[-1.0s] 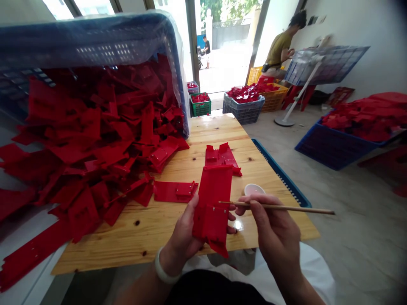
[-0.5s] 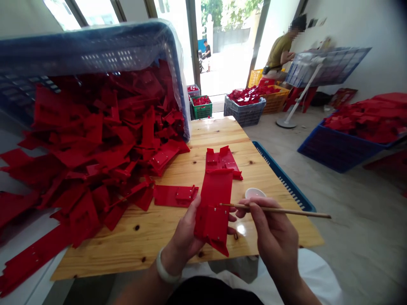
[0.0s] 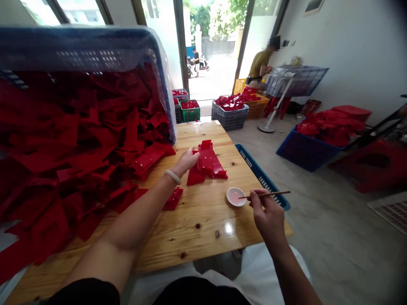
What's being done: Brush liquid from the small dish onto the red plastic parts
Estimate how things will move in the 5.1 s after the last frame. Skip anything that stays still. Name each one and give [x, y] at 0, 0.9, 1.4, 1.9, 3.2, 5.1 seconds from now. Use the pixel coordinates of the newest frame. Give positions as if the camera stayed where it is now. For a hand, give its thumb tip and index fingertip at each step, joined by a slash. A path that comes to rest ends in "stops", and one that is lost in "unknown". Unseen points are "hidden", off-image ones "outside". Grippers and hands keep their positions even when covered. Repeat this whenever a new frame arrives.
thin wooden brush: [264, 195] [258, 193] [263, 195] [261, 194] [239, 221] hidden
red plastic part: [196, 170] [206, 170] stops
red plastic part: [172, 199] [167, 200] [172, 204] [181, 212] [196, 229] [194, 165]
left hand: [206, 150]/[203, 149] [170, 205]/[169, 197] [170, 193]/[185, 199] [175, 196]/[195, 206] [181, 201]/[199, 211] [194, 142]/[196, 142]
right hand: [252, 190]/[251, 194] [244, 192]/[248, 198] [247, 192]/[249, 197] [247, 191]/[249, 195] [212, 218]/[204, 214] unknown

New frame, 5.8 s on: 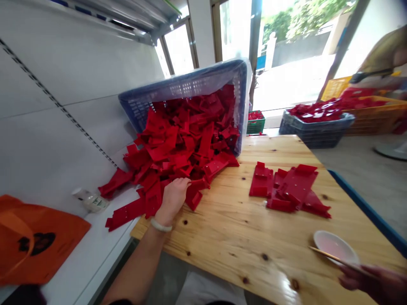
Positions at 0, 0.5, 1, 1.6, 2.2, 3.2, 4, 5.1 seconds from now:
thin wooden brush: hidden outside outside [328, 273] outside [370, 288] [357, 281] hidden
red plastic part: [189, 186] [232, 233] [239, 233] [264, 237] [266, 266] [263, 265] [260, 263] hidden
left hand: [192, 184]/[192, 185] [236, 194]/[251, 196] [216, 193]/[235, 198] [250, 213]/[278, 225] [250, 216]/[279, 249] [246, 222]/[287, 257] [248, 219]/[281, 247] unknown

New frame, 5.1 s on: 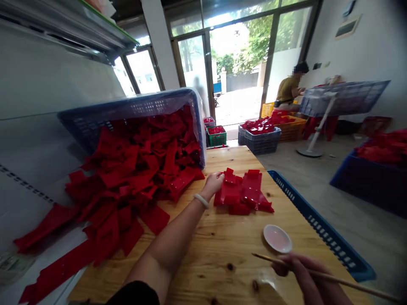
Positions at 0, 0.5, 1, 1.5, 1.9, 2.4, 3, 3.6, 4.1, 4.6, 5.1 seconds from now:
thin wooden brush: hidden hidden hidden [298, 276] [326, 277] [318, 253] [306, 239] [327, 259] [292, 274] [283, 268] [288, 255]
red plastic part: [183, 181] [182, 181] [188, 211] [205, 238] [205, 232] [206, 236] [210, 241] [218, 244] stops

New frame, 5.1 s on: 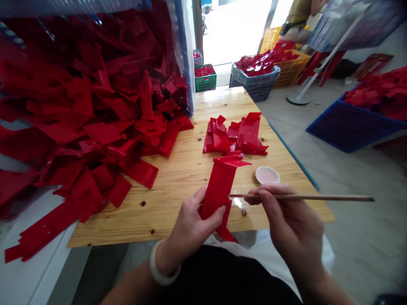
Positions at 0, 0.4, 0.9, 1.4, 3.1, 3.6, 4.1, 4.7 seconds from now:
thin wooden brush: [301, 197] [294, 195] [293, 195] [293, 192] [333, 201] [313, 198] [297, 196] [295, 194]
red plastic part: hidden hidden hidden hidden hidden hidden [149, 144] [205, 182]
left hand: [226, 205]/[224, 193] [222, 205]/[222, 188] [225, 205]/[224, 188] [223, 203]/[223, 188] [249, 134]/[250, 129] [149, 147]/[151, 136] [160, 161]/[164, 159] [196, 187]/[196, 179]
right hand: [259, 193]/[255, 192] [268, 190]/[261, 192] [265, 190]/[259, 191] [264, 187]/[258, 187] [316, 197]/[301, 195] unknown

